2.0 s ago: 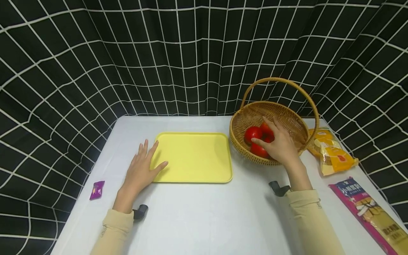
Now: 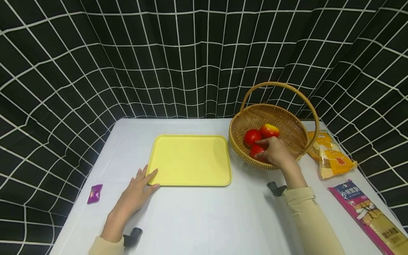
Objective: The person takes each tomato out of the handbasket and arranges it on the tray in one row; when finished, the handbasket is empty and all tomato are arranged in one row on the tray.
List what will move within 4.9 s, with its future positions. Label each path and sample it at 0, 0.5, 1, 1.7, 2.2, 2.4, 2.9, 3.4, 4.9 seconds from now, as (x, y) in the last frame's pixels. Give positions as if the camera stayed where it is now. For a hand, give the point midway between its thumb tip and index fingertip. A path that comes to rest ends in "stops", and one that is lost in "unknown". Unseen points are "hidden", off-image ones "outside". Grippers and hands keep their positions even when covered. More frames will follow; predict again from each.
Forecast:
red tomato: (258, 152) (258, 152) (258, 147) (245, 124) (217, 121) (202, 123) (176, 137) (162, 150) (160, 154)
right hand: (260, 150) (260, 150) (260, 145) (247, 120) (220, 117) (205, 119) (178, 133) (164, 145) (202, 106)

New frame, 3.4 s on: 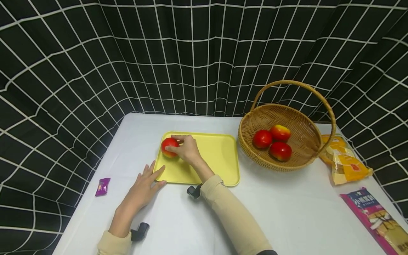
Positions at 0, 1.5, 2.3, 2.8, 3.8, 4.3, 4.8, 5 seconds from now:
red tomato: (263, 140) (263, 140) (263, 140) (263, 140) (262, 140) (263, 138) (262, 127) (259, 123)
right hand: (172, 142) (213, 104) (259, 109) (263, 125) (262, 136) (263, 134) (261, 123) (258, 118)

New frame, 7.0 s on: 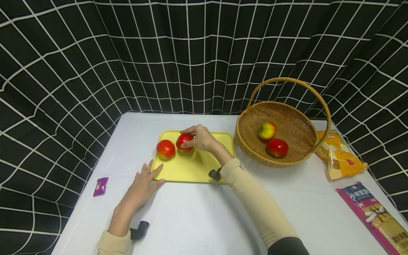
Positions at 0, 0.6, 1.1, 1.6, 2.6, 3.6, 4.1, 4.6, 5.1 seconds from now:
right hand: (185, 140) (183, 145) (183, 145) (188, 137) (238, 99) (267, 122) (267, 126) (268, 128) (263, 124)

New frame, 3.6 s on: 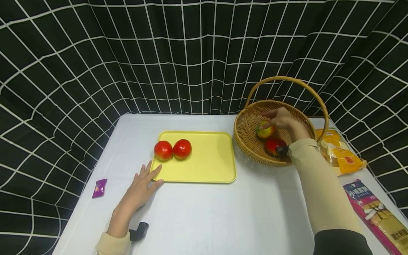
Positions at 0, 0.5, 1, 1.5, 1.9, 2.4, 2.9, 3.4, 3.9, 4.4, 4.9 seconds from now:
yellow-red tomato with green stem: (265, 130) (265, 129) (265, 129) (260, 126) (251, 120) (244, 114) (228, 112) (210, 121) (203, 138) (202, 147) (202, 148)
right hand: (266, 121) (265, 125) (266, 127) (261, 123) (252, 117) (245, 111) (231, 108) (215, 117) (209, 134) (208, 143) (209, 145)

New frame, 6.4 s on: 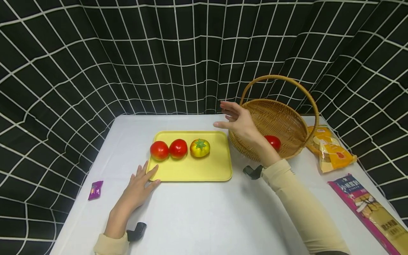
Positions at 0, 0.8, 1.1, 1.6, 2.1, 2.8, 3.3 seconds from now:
right hand: (223, 113) (263, 111) (266, 118) (270, 132) (270, 139) stops

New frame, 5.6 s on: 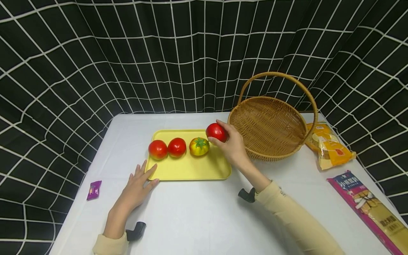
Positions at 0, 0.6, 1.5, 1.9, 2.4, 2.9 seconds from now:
red tomato: (217, 133) (216, 143) (218, 146) stops
right hand: (217, 129) (216, 139) stops

